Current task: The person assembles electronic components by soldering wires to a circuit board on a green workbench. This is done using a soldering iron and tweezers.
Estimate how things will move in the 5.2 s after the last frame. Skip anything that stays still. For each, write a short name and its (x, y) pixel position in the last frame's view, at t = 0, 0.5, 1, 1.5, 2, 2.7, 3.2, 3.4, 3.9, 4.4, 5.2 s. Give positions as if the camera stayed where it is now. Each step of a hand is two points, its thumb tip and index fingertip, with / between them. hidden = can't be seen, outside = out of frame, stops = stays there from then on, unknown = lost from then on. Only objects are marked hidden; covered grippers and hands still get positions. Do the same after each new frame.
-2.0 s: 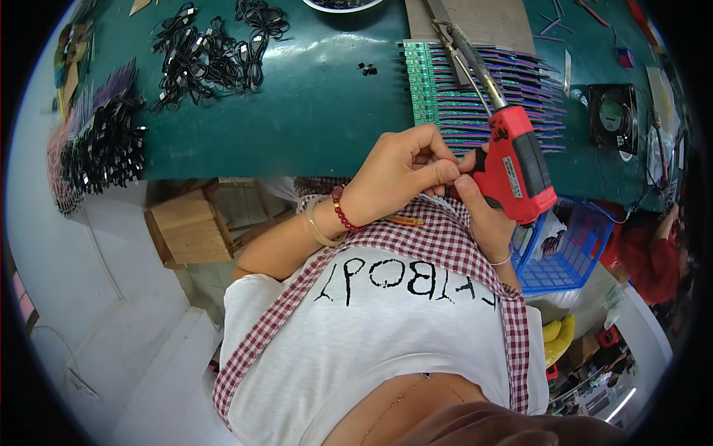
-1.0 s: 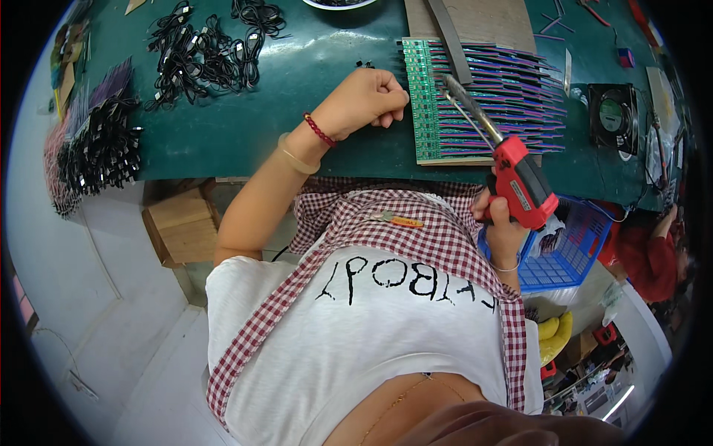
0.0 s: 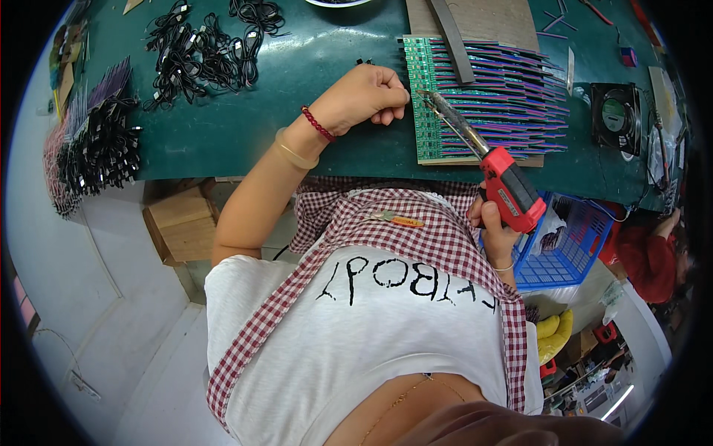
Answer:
red soldering gun: (500, 173) (500, 176) (500, 180) (514, 179) (531, 174) (509, 139) (516, 143) (498, 147) (516, 165) (500, 183) (500, 188)
left hand: (408, 97)/(398, 104) (409, 96)/(399, 103) (410, 96)/(400, 104) (410, 100)/(400, 105) (371, 61)/(362, 56) (459, 190)/(455, 170) (453, 200)/(452, 188) (446, 193)/(443, 182) (406, 110)/(401, 118) (410, 105)/(398, 112) (410, 105)/(397, 111)
right hand: (484, 203)/(484, 180) (479, 206)/(478, 195) (479, 209)/(478, 191) (494, 210)/(492, 182) (511, 205)/(509, 174) (471, 189)/(484, 153) (463, 189)/(478, 159) (457, 186)/(466, 167) (485, 194)/(491, 167) (478, 211)/(478, 207) (475, 216)/(475, 214)

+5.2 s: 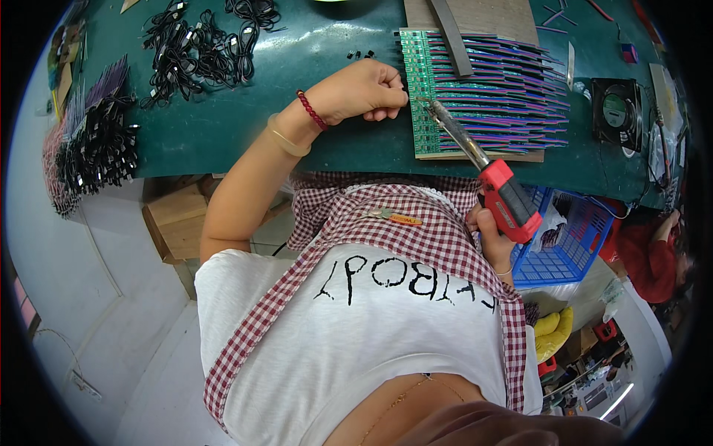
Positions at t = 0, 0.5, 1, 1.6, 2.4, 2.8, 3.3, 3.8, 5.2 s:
red soldering gun: (499, 183) (495, 182) (504, 183) (526, 179) (509, 145) (492, 142) (507, 183) (498, 187) (514, 192)
small black electronic component: (371, 52) (371, 52) (371, 52) (373, 49) hidden hidden (410, 109) stops
left hand: (407, 100)/(394, 105) (406, 100)/(394, 104) (407, 100)/(393, 104) (371, 49)/(363, 46) (450, 179)/(447, 171) (425, 165)/(422, 160) (407, 110)/(398, 116) stops
right hand: (474, 212)/(474, 209) (467, 213)/(471, 208) (479, 210)/(476, 213) (504, 205)/(504, 180) (457, 186)/(477, 154) (450, 181)/(452, 176) (484, 210)/(489, 186) (473, 216)/(475, 211) (487, 218)/(492, 191)

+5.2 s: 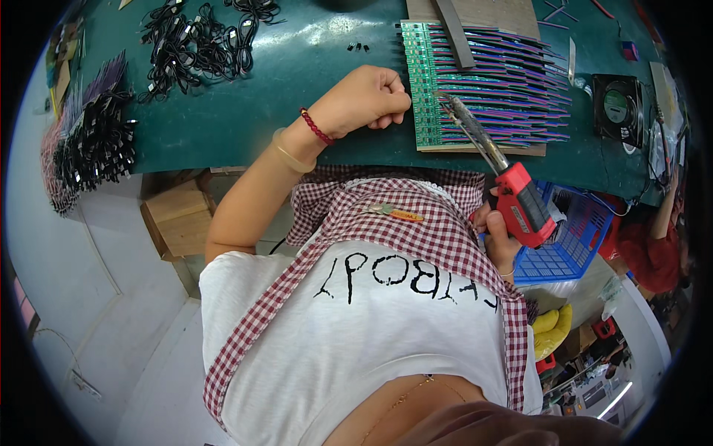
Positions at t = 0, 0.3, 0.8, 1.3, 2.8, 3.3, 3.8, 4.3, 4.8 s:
red soldering gun: (516, 186) (529, 182) (529, 152) (492, 144) (499, 190) (501, 188) (517, 192) (524, 190) (538, 184)
small black electronic component: (365, 48) (368, 44) (405, 99) (444, 173) (413, 110) stops
left hand: (411, 103)/(398, 107) (372, 53)/(364, 46) (434, 147)/(428, 141) (434, 174)/(431, 171) (411, 111)/(399, 117) unknown
right hand: (489, 212)/(493, 186) (502, 209)/(504, 183) (482, 184)/(497, 156) (450, 177)/(457, 167) (473, 219)/(475, 212) (473, 219)/(475, 211) (488, 217)/(494, 193) (496, 215)/(501, 190) (509, 206)/(513, 179)

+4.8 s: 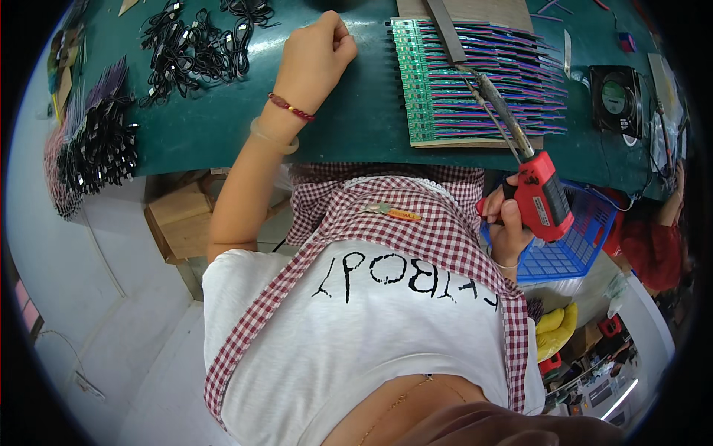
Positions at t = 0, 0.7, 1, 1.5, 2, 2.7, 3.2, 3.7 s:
red soldering gun: (537, 177) (478, 133) (473, 137) (493, 140) (511, 185) (499, 190) (505, 195) (496, 197)
small black electronic component: (346, 40) (439, 173) (438, 171) (422, 142) (408, 118) stops
left hand: (350, 39)/(342, 37) (433, 182)/(445, 153) (428, 171)/(439, 150) (411, 150)/(407, 152) (406, 118)/(396, 123) stops
right hand: (508, 201)/(512, 174) (443, 180)/(453, 161) (439, 183)/(452, 158) (450, 182)/(459, 163) (483, 212)/(486, 206) (474, 217)/(476, 215) (476, 225)/(477, 215) (469, 224)/(471, 221)

